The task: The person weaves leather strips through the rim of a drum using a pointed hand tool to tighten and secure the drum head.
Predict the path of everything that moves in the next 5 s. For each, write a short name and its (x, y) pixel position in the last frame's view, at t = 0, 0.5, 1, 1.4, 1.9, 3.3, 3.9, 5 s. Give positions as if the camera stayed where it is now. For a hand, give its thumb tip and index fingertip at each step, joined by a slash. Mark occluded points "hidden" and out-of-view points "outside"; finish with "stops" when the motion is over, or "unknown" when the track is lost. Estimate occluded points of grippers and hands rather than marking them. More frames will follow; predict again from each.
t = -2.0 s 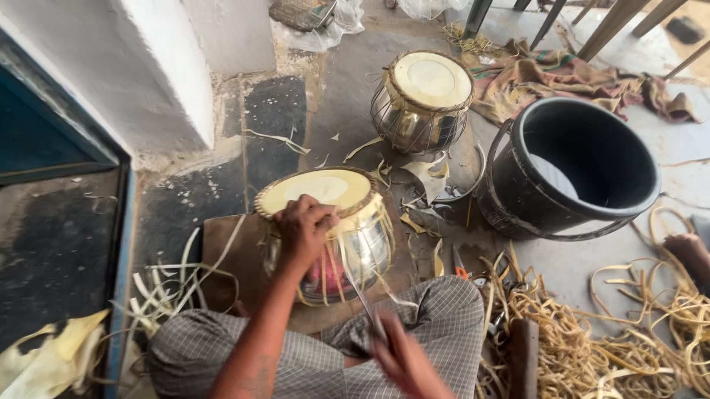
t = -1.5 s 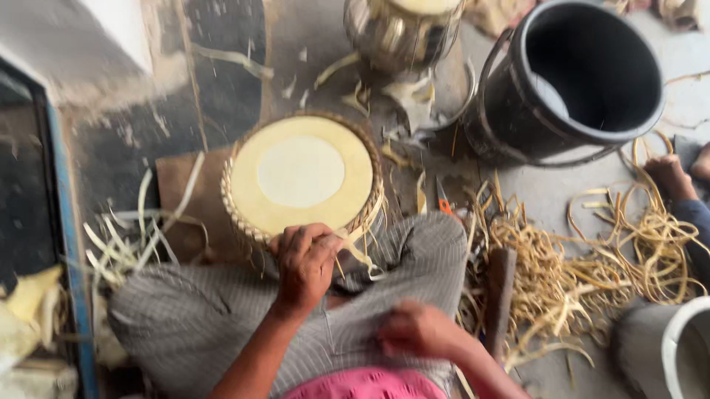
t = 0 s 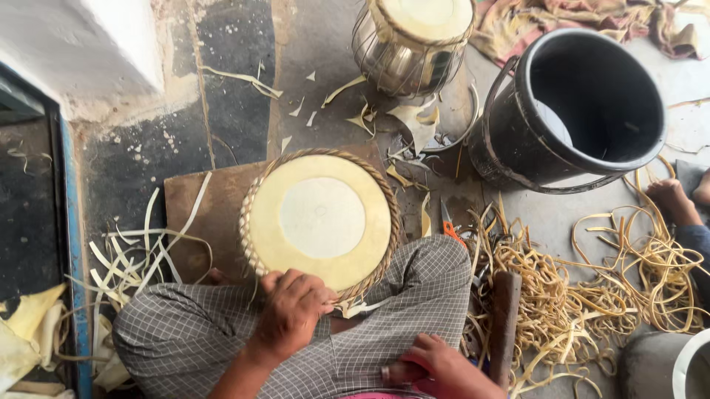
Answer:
drum with braided rim: (321, 225) (318, 230) (281, 200) (285, 194) (294, 218) (324, 227) stops
wooden-handled awl: (402, 372) (464, 232) (319, 207) (310, 220) (327, 249) (320, 239) stops
pale leather strip: (357, 308) (357, 308) (357, 308) (357, 308) (357, 308) (312, 326) (315, 320) (318, 362)
left hand: (328, 304)/(330, 300) (325, 290)/(323, 279) (318, 275)/(318, 263) (310, 273)/(311, 259) (312, 296)/(310, 292) (315, 344)/(319, 346) (318, 336)/(326, 330) (346, 357)/(347, 349)
right hand: (412, 383)/(405, 358) (492, 245)/(502, 191) (348, 206)/(354, 185) (330, 221)/(326, 223) (347, 213)/(329, 224) (324, 371)/(324, 368) (318, 367)/(313, 359) (349, 346)/(347, 330)

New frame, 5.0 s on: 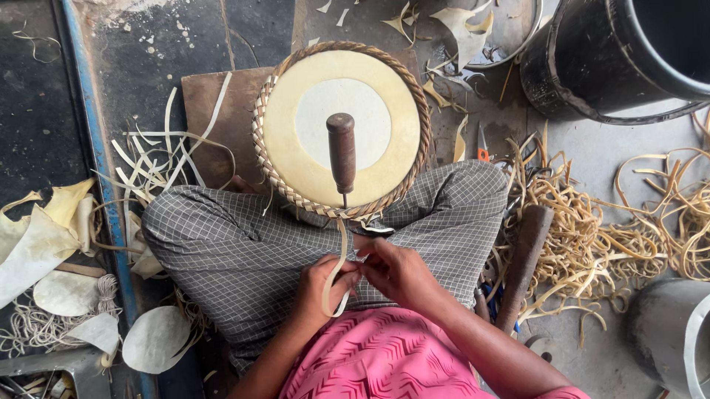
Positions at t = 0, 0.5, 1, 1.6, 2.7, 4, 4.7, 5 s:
wooden-handled awl: (342, 157) (342, 157) (342, 157) (344, 169) (407, 304) (417, 291) (417, 291) (410, 284)
pale leather strip: (332, 283) (330, 252) (332, 255) (336, 268) (361, 234) (372, 214) (401, 166) (343, 103)
left hand: (357, 280)/(359, 273) (339, 231)/(341, 223) (342, 231)/(341, 228) (345, 239)/(339, 235) (355, 225)/(360, 212) (364, 222)/(359, 212) (355, 226)/(351, 215) (356, 227)/(358, 213)
right hand: (362, 269)/(360, 254) (320, 291)/(313, 297) (322, 296)/(317, 300) (333, 165)/(350, 116) (406, 316)/(391, 295) (377, 217)/(379, 195) (415, 136)/(417, 115) (425, 269)/(404, 257)

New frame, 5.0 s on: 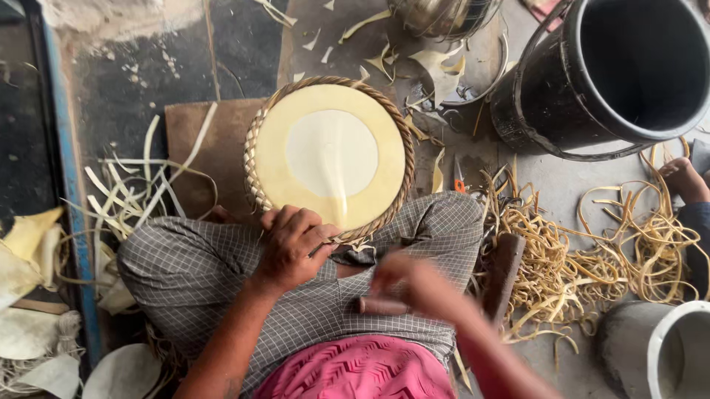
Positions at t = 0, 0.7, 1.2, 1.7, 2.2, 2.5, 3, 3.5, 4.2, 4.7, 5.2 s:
wooden-handled awl: (386, 306) (407, 158) (354, 152) (337, 182) stops
pale leather strip: (361, 246) (361, 246) (351, 253) (341, 260) (333, 266) (329, 266) (326, 272) (322, 269) (327, 296) (322, 285) (325, 270)
left hand: (333, 248)/(335, 234) (339, 247)/(331, 228) (339, 245)/(329, 235) (335, 257)/(323, 238) (335, 257)/(321, 239) (332, 252)/(319, 237) (280, 279)/(263, 286) (322, 266)/(329, 274) (345, 292)/(348, 273) (341, 276)/(341, 271) (327, 250)/(328, 249)
right hand: (401, 289)/(380, 276) (466, 135)/(451, 131) (372, 167)/(363, 164) (338, 214)/(352, 177) (335, 277)/(337, 280) (328, 279)/(333, 280) (328, 307)/(323, 304) (326, 320)/(325, 317) (346, 297)/(342, 290) (357, 271)/(364, 263) (359, 218)/(361, 211)

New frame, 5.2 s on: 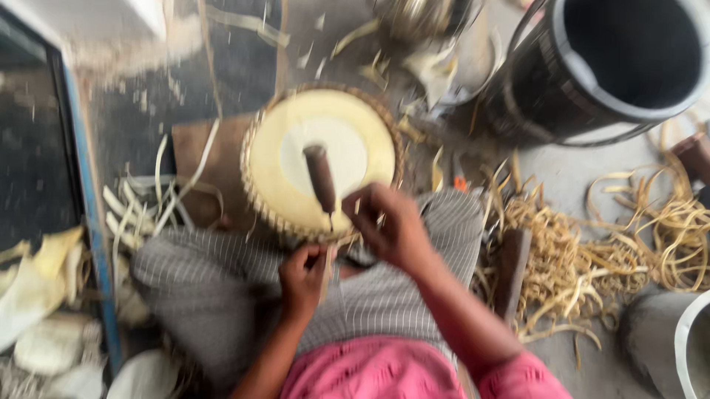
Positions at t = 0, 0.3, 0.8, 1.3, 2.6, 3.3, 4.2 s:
wooden-handled awl: (321, 182) (324, 177) (321, 176) (320, 178) (331, 187) (400, 78) (367, 312)
pale leather strip: (327, 272) (329, 273) (329, 269) (332, 271) (339, 268) (366, 189) (361, 201)
left hand: (329, 253)/(330, 252) (329, 247)/(330, 245) (327, 245)/(328, 245) (333, 249)/(336, 244) (333, 255)/(316, 253) (344, 249)/(354, 240) (340, 252)/(333, 237)
right hand: (350, 214)/(351, 207) (334, 185)/(338, 169) (334, 184)/(336, 166) (329, 183)/(335, 158) (318, 171)/(322, 141) (415, 36)/(394, 36) (347, 235)/(355, 229)

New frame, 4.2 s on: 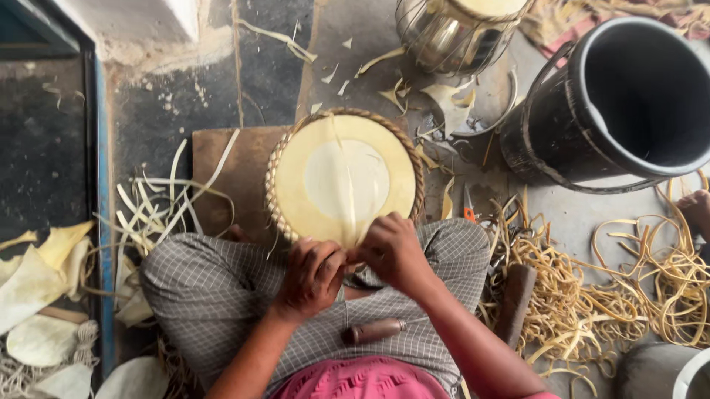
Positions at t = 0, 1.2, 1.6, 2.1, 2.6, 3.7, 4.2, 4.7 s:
wooden-handled awl: (372, 331) (373, 333) (437, 213) (417, 202) (444, 264) (377, 332) stops
pale leather strip: (369, 216) (345, 213) (345, 213) (345, 213) (345, 213) (312, 229) (375, 295) (378, 277)
left hand: (349, 268)/(344, 254) (354, 275)/(347, 258) (356, 265)/(348, 250) (354, 264)/(349, 248) (353, 266)/(347, 251) (343, 227)/(336, 224) (367, 291)/(368, 281) (391, 324)/(390, 315)
right hand: (357, 252)/(365, 246) (377, 346)/(365, 327) (460, 200)/(467, 186) (427, 184)/(428, 181) (437, 284)/(404, 255) (396, 280)/(380, 278) (397, 315)/(389, 307) (402, 326)/(396, 314)

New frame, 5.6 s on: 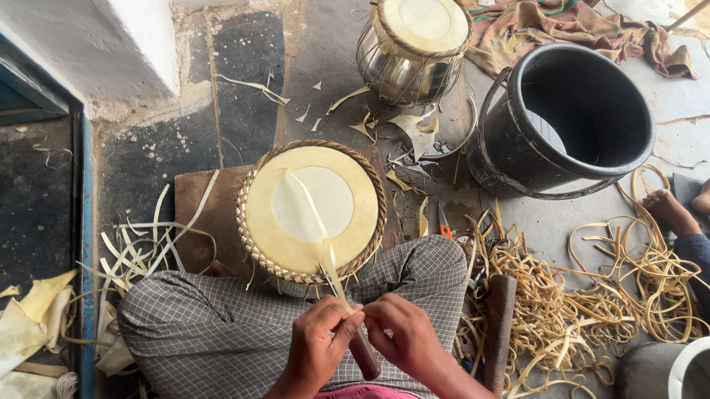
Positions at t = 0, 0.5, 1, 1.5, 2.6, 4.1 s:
wooden-handled awl: (361, 349) (358, 336) (353, 330) (349, 330) (353, 330) hidden
pale leather strip: (337, 288) (320, 237) (310, 225) (315, 227) (318, 229) (327, 261)
left hand: (361, 314)/(355, 314) (298, 262)/(288, 265) (306, 259)/(296, 263) (311, 259)/(302, 257) (309, 258)/(300, 260) (319, 273)/(313, 271)
right hand: (367, 322)/(369, 313) (362, 317)/(367, 305) (335, 337)/(329, 313) (332, 337)/(325, 316) (342, 334)/(329, 317) (335, 295)/(334, 278)

